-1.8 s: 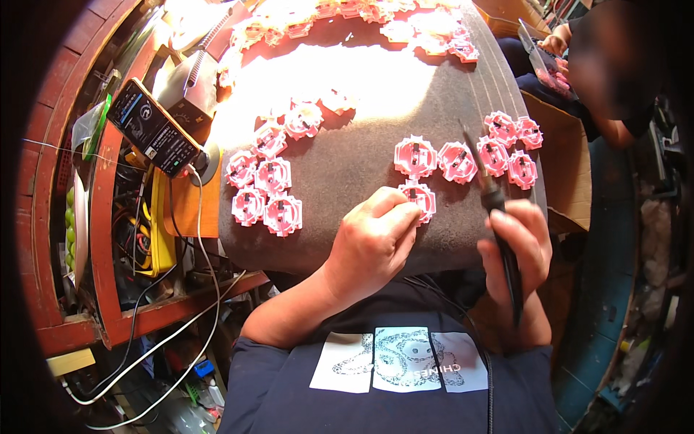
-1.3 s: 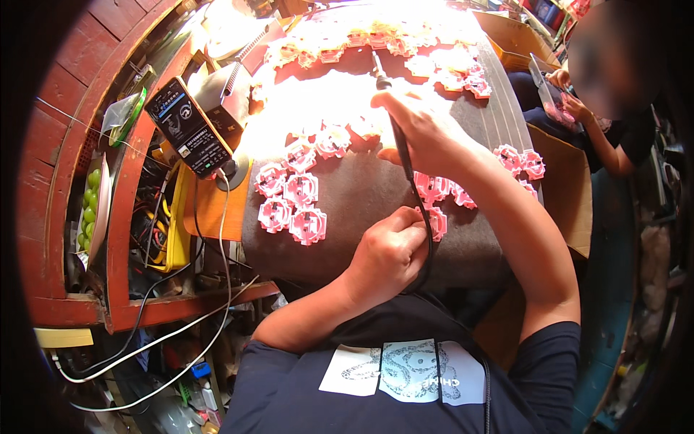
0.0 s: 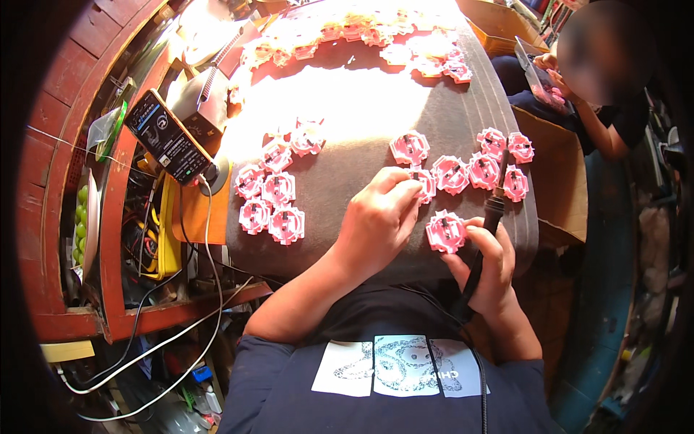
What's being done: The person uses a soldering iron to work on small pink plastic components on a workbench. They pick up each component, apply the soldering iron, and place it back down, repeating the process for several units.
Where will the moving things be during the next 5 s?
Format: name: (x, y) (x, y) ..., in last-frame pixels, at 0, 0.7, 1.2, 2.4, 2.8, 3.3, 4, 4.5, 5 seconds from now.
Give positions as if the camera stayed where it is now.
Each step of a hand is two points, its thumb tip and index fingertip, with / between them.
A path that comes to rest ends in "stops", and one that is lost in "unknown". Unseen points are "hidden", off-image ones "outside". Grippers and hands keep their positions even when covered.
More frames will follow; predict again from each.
black soldering iron: (493, 209) (472, 209) (471, 226) (470, 282) (469, 281) (484, 275) (472, 213) (470, 203) (468, 203)
pink plastic component: (446, 231) (433, 222) stops
left hand: (416, 200)/(422, 189) (427, 253)/(440, 234) (428, 248)/(440, 233) (424, 242)/(431, 235) (426, 243)/(431, 235) stops
right hand: (444, 253)/(468, 228) (443, 245)/(451, 232) (437, 258)/(447, 249) (473, 304)/(473, 292) (474, 305)/(472, 291) (484, 307)/(488, 284) (436, 253)/(453, 230) (434, 251)/(453, 217) (434, 250)/(453, 217)

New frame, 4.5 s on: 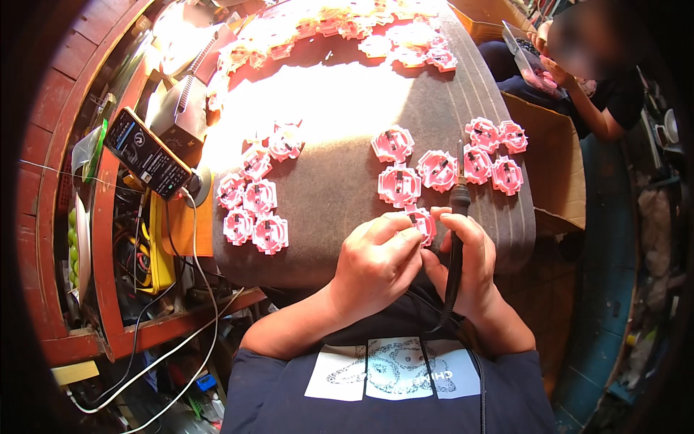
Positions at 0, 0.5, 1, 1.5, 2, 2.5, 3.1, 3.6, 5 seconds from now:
black soldering iron: (460, 200) (458, 200) (464, 205) (413, 157) (387, 138) (496, 109) (588, 175) (605, 241) (562, 309)
pink plastic component: (399, 186) (399, 186) (399, 186) (426, 155) hidden hidden hidden hidden hidden
pink plastic component: (270, 233) (270, 233) (271, 233) (347, 225) (353, 220) (354, 221) (365, 216) stops
pink plastic component: (437, 170) (437, 170) (437, 170) (461, 159) (470, 143) hidden hidden hidden hidden
pink plastic component: (476, 165) (476, 165) (476, 165) (496, 164) (502, 156) hidden hidden hidden hidden
pink plastic component: (483, 135) (483, 135) (483, 135) (483, 135) (506, 124) hidden hidden hidden hidden
pink plastic component: (506, 175) (506, 175) (506, 175) (524, 180) hidden hidden hidden hidden hidden
open cardboard box: (553, 163) (553, 163) (553, 163) (553, 163) (553, 163) (553, 163) (553, 163) (553, 163) (503, 160)
left hand: (417, 244)/(423, 233) (419, 245)/(424, 233) (277, 253)/(265, 239) (352, 254)/(350, 233) (356, 253)/(358, 228) (355, 249)/(357, 227) (349, 244)/(356, 221) (342, 266)/(340, 252) (466, 198)/(461, 203)
right hand: (424, 251)/(442, 216) (425, 250)/(443, 215) (420, 251)/(440, 221) (417, 195)/(404, 177) (389, 197)/(383, 162) (485, 151)/(481, 133) (557, 191)/(574, 179) (571, 245)/(594, 241) (537, 315)/(553, 310)

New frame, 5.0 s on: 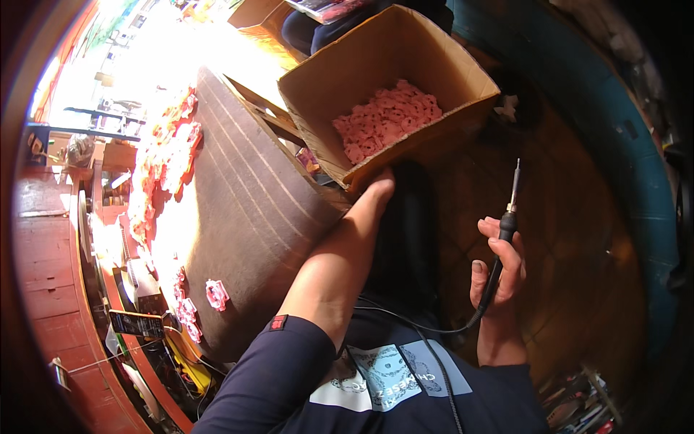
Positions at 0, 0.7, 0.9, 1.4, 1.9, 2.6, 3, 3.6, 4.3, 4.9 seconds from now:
black soldering iron: (507, 226) (502, 233) (502, 234) (472, 240) (249, 273) (211, 280) (213, 269) (222, 285) (250, 323) (252, 324)
open cardboard box: (385, 100) (366, 96) (377, 94) (363, 108) (319, 111) stops
left hand: (381, 163)/(384, 169) (399, 127)/(362, 102) (397, 163)/(378, 153) (390, 186)/(386, 190) (263, 344)/(253, 339) (239, 308)/(223, 294) (239, 303)/(230, 295) stops
right hand: (470, 258)/(490, 239) (465, 270)/(484, 251) (465, 272)/(484, 252) (436, 285)/(455, 258) (267, 314)/(255, 297) (240, 303)/(207, 307) (240, 292)/(210, 295) (244, 310)/(218, 308) (266, 346)/(249, 331) (267, 345)/(251, 333)

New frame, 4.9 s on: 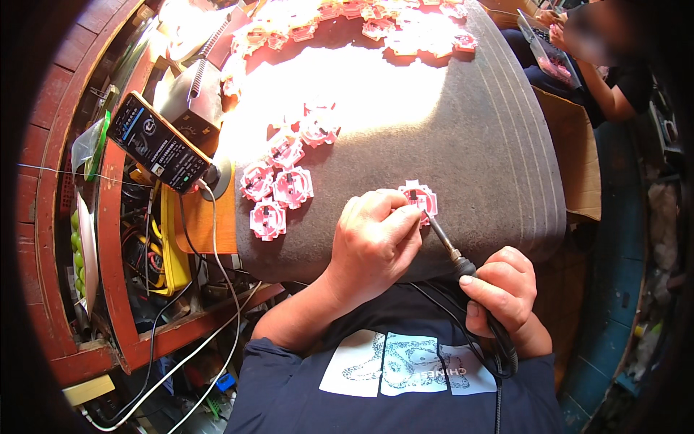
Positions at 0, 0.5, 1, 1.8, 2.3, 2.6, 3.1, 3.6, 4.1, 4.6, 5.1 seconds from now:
black soldering iron: (463, 268) (468, 262) (478, 257) (442, 162) (442, 165) (442, 164) (471, 158) (474, 187) (448, 185) (468, 202) (448, 199)
pink plastic component: (418, 202) (417, 202) (417, 202) (417, 202) (417, 202) (417, 202) (436, 191) (495, 155) stops
pink plastic component: (268, 219) (268, 219) (268, 219) (268, 219) (268, 219) (268, 219) (269, 215) (386, 221) (415, 208) stops
right hand: (463, 299)/(463, 278) (471, 291)/(469, 272) (474, 291)/(480, 265) (424, 228)/(424, 185) (422, 227)/(423, 186) (424, 227)/(425, 187) (446, 211)/(453, 172) (439, 242)/(454, 213) (431, 230)/(429, 213) (431, 244)/(438, 231) (424, 245)/(429, 225)

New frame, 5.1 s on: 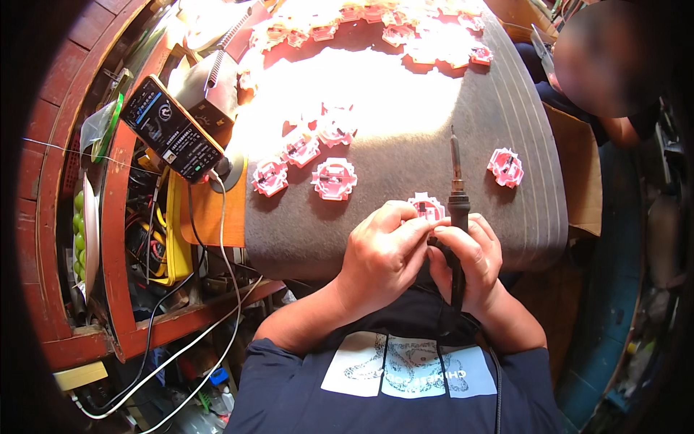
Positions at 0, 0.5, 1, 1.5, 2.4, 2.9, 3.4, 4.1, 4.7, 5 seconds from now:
black soldering iron: (459, 206) (488, 268) (476, 274) (474, 274) (482, 223) (461, 177) (461, 179) (468, 172) (456, 188) (454, 186)
pink plastic component: (425, 213) (425, 214) (425, 214) (425, 215) (426, 214) (426, 214) (426, 214) (430, 211) (469, 180) (469, 180)
pink plastic component: (334, 179) (334, 179) (334, 179) (334, 179) (334, 179) (334, 179) (334, 179) (334, 179) (406, 215) (409, 215)
left hand: (423, 236)/(429, 223) (420, 237)/(428, 225) (419, 240)/(428, 225) (419, 239)/(428, 226) (418, 237)/(427, 226) (419, 236)/(428, 223) (419, 237)/(429, 222) (365, 219)/(365, 200) (400, 241)/(404, 225) (406, 244)/(409, 226)
right hand: (432, 249)/(440, 230) (482, 308)/(494, 275) (481, 300)/(484, 281) (480, 297)/(482, 281) (459, 263)/(469, 241) (429, 239)/(441, 194) (429, 239)/(443, 195) (439, 230)/(449, 188) (425, 240)/(432, 216) (432, 236)/(431, 209)

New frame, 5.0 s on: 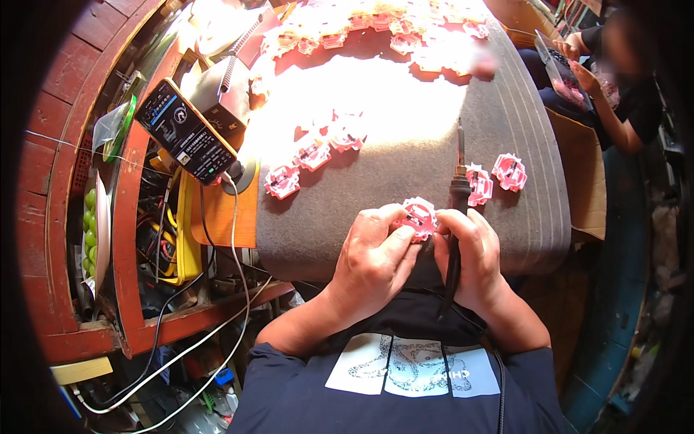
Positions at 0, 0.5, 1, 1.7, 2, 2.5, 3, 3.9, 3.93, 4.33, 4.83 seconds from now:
black soldering iron: (460, 190) (452, 192) (456, 183) (454, 205) (477, 230) (471, 271) (469, 273) (468, 274) (468, 275) (481, 238) (466, 210)
left hand: (413, 246)/(417, 228) (414, 245)/(426, 226) (421, 235)/(425, 225) stops
right hand: (438, 238)/(438, 212) (434, 243)/(434, 214) (437, 236)/(440, 205) (432, 251)/(438, 230) (463, 303)/(482, 242) (475, 304)/(476, 281) (475, 304)/(473, 283) (474, 304)/(474, 283) (474, 304)/(475, 283) (466, 280)/(482, 255) (448, 255)/(456, 235)

